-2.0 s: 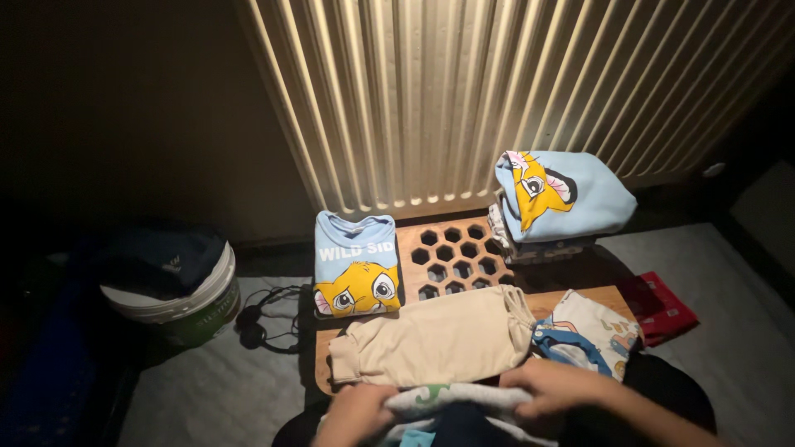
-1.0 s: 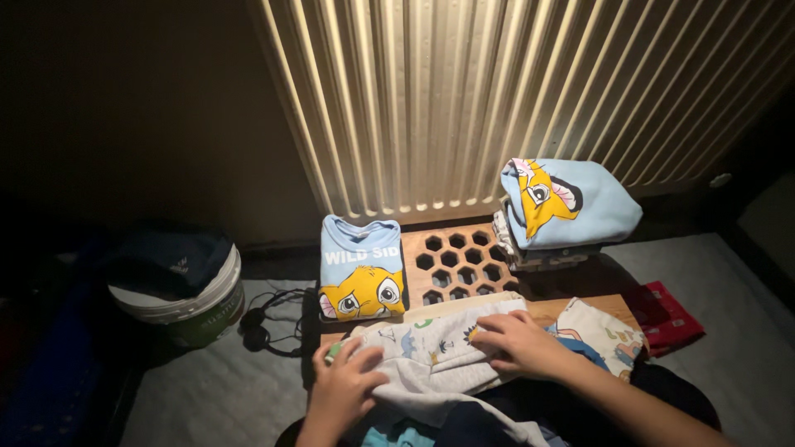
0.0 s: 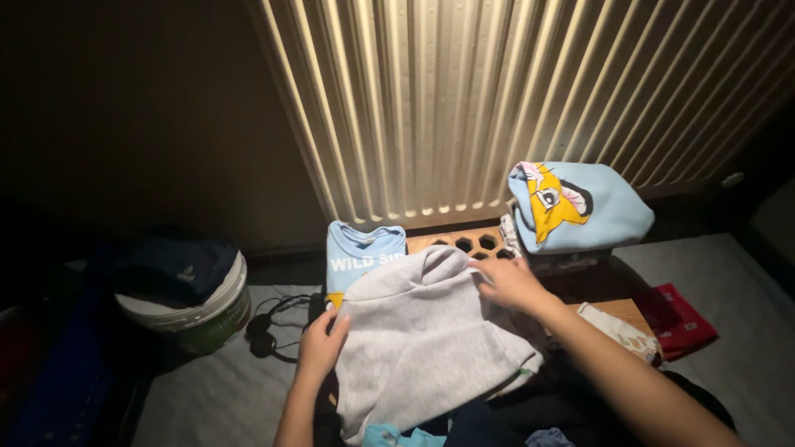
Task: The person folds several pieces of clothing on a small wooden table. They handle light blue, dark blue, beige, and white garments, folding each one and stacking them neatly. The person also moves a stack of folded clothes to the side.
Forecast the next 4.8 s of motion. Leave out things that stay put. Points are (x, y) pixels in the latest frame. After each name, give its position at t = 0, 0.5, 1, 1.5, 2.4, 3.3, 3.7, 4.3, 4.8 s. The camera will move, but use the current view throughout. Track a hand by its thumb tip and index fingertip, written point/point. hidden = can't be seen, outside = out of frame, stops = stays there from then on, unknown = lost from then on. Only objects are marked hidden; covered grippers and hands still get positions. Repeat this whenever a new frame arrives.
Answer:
grey DINO sweatshirt: (422, 341) (420, 317) (419, 316) (420, 312) (420, 300) (419, 310) stops
left hand: (348, 321)/(342, 313) (356, 278)/(340, 250) (334, 406)/(336, 366) (334, 389)/(329, 384) (361, 342)/(351, 322) (334, 384)/(343, 361) (324, 376)/(324, 356) (342, 383)/(344, 342) (364, 304)/(355, 284)
right hand: (481, 286)/(471, 263) (486, 268)/(479, 253) (506, 322)/(498, 307) (502, 318)/(494, 302) (512, 320)/(514, 308) (505, 341)/(499, 332) (505, 340)/(495, 330) (491, 369)/(476, 351) (494, 311)/(488, 286)

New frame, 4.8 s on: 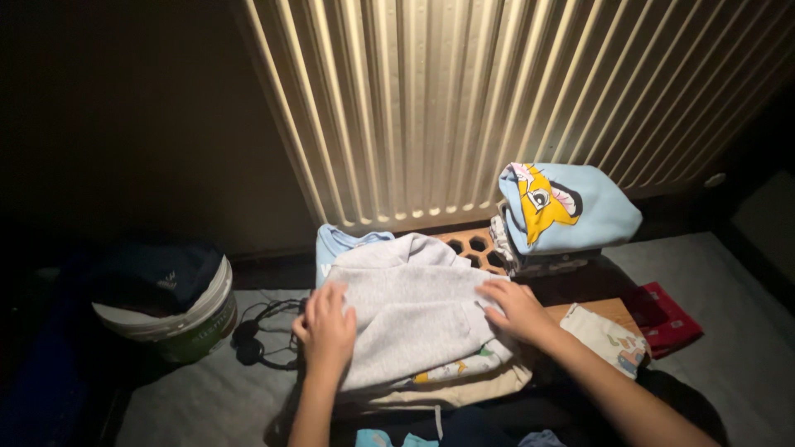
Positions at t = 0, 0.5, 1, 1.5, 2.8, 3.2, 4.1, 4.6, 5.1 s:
grey DINO sweatshirt: (410, 313) (410, 313) (400, 337) (394, 343) (409, 346) (407, 346) (358, 343) stops
navy blue pants: (482, 423) (482, 423) (482, 423) (482, 423) (482, 423) (473, 430) (434, 379) (436, 359) (442, 336)
left hand: (353, 312)/(344, 291) (345, 276)/(346, 267) (305, 349)/(317, 325) (322, 321)/(325, 300) (369, 338)/(358, 330) outside/(428, 441) (405, 362)/(415, 349) (412, 351)/(388, 323) (434, 363)/(406, 321)
right hand: (485, 315)/(478, 290) (484, 294)/(482, 276) (498, 327)/(486, 316) (448, 325)/(424, 300) (487, 351)/(484, 334) (493, 375)/(486, 360) (494, 406)/(475, 355) (483, 340)/(478, 309) (481, 366)/(482, 317)

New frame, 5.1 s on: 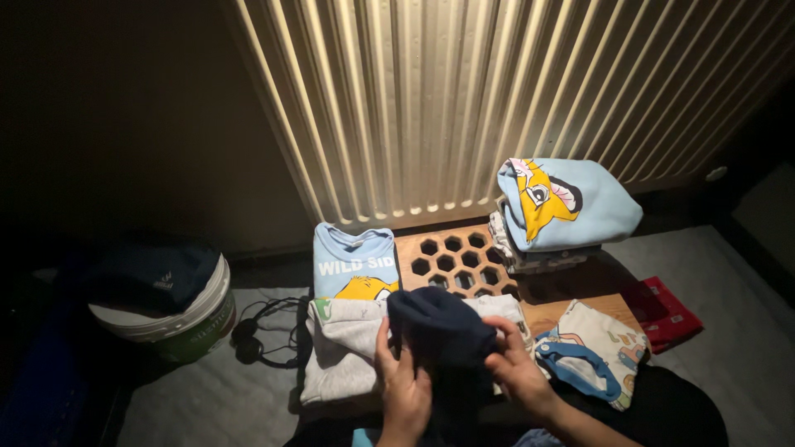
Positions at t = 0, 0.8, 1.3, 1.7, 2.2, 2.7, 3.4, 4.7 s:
grey DINO sweatshirt: (354, 345) (354, 345) (354, 345) (354, 345) (354, 345) (354, 345) (354, 345) (379, 348)
navy blue pants: (441, 335) (423, 335) (410, 328) (378, 336) (374, 333) (419, 303) (458, 315) (439, 299)
left hand: (433, 362)/(405, 320) (379, 355)/(373, 327) (426, 355)/(404, 314) (355, 362)/(335, 325) (353, 354)/(323, 331) (459, 376)/(441, 320) (478, 389)/(483, 329) (438, 359)/(448, 306)
right hand: (481, 365)/(482, 315) (499, 321)/(504, 281) (462, 327)/(471, 277) (400, 356)/(408, 292) (390, 368)/(366, 330) (451, 330)/(459, 287) (497, 328)/(489, 311) (524, 333)/(520, 342)

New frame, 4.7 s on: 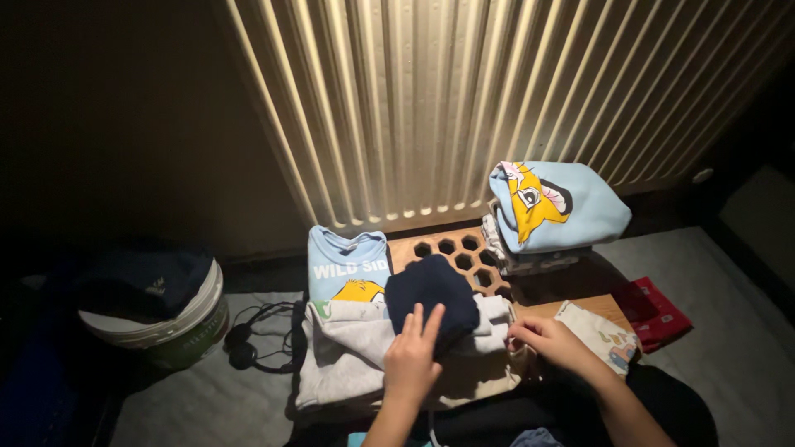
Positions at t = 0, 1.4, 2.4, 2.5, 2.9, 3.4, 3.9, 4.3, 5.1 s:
grey DINO sweatshirt: (370, 351) (397, 329) (376, 356) (375, 359) (378, 393) (417, 349) (415, 325) (414, 340) (413, 359)
navy blue pants: (431, 302) (362, 337) (373, 302) (370, 304) (374, 337) (432, 303) (384, 317) hidden hidden
left hand: (431, 361)/(440, 309) (356, 368)/(360, 358) (333, 344)/(325, 340) (329, 350)/(325, 344) (328, 394)/(326, 364) (372, 324)/(376, 302) (356, 349)/(360, 327) (400, 351)/(386, 332) (378, 358)/(353, 327)
right hand: (515, 335)/(512, 343) (416, 347)/(408, 313) (429, 302)/(416, 301) (423, 306)/(408, 317) (398, 329)/(383, 348) (456, 284)/(438, 283) (420, 372)/(397, 337) (427, 342)/(405, 321) (428, 328)/(417, 320)

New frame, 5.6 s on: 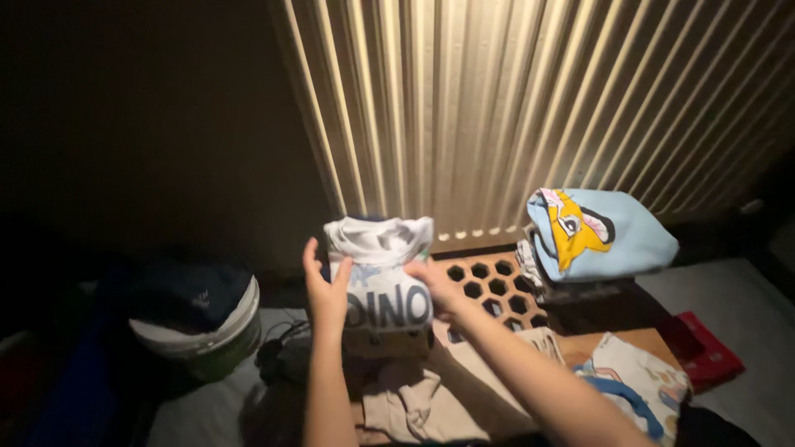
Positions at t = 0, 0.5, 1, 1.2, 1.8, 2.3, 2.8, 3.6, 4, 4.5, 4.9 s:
grey DINO sweatshirt: (383, 276) (376, 280) (378, 274) (381, 272) (378, 274) (385, 283) (369, 269) (366, 274) (367, 281) (366, 287) (370, 276)
navy blue pants: (373, 219) hidden hidden hidden hidden (355, 233) (357, 230) (361, 226) (357, 232) (352, 238) hidden
left hand: (352, 264)/(318, 244) (346, 267)/(330, 262) (330, 275)/(321, 271) (340, 296)/(335, 288) (336, 300)/(322, 292) (362, 313)/(331, 301) (351, 285)/(334, 287) (361, 258)/(348, 231) (357, 259)/(347, 239) stops
right hand: (407, 273)/(397, 267) (397, 266)/(392, 264) (410, 262)/(395, 264) (410, 262)/(389, 269) (409, 266)/(393, 268) (406, 294)/(403, 283) (374, 285)/(373, 250) (363, 284)/(366, 250) (360, 284)/(361, 246) (364, 282)/(365, 250) (384, 278)/(388, 238)

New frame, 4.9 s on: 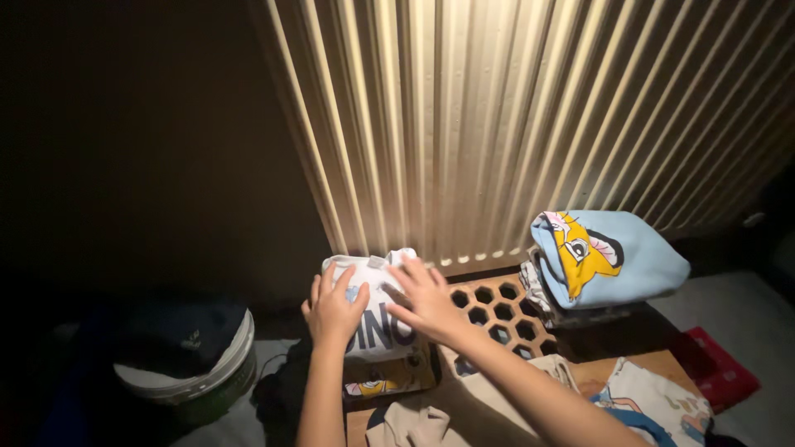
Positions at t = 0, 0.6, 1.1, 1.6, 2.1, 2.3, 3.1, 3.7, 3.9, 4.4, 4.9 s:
grey DINO sweatshirt: (375, 308) (382, 309) (377, 309) (378, 308) (375, 306) (378, 304) (395, 298) (474, 315) (470, 317) (460, 325) (394, 318)
navy blue pants: hidden hidden hidden hidden hidden hidden (381, 244) (438, 260) (456, 265) (440, 271) (375, 265)
light blue lion sweatshirt: (607, 257) (603, 257) (601, 249) (550, 275) (523, 409) (522, 418) stops
light blue WILD SIDE shirt: (388, 376) (388, 376) (388, 376) (388, 376) (388, 376) (388, 376) (388, 376) (388, 376) (392, 342) (386, 347) (328, 334)
left hand: (366, 289)/(350, 270) (370, 308)/(350, 287) (396, 368)/(376, 329) (385, 370)/(373, 327) (379, 362)/(366, 328) (363, 334)/(340, 316) (369, 314)/(347, 308) (436, 329)/(414, 308) (370, 340)/(341, 329) (371, 346)/(371, 361) (323, 346)/(314, 350)
right hand: (390, 310)/(393, 267) (579, 308)/(568, 249) (600, 271)/(578, 244) (560, 335)/(545, 332) outside/(506, 429) (446, 347)/(442, 320) (422, 292)/(411, 293) (493, 307)/(488, 293) (492, 317)/(514, 270) (476, 299)/(472, 296) (419, 300)/(418, 287)

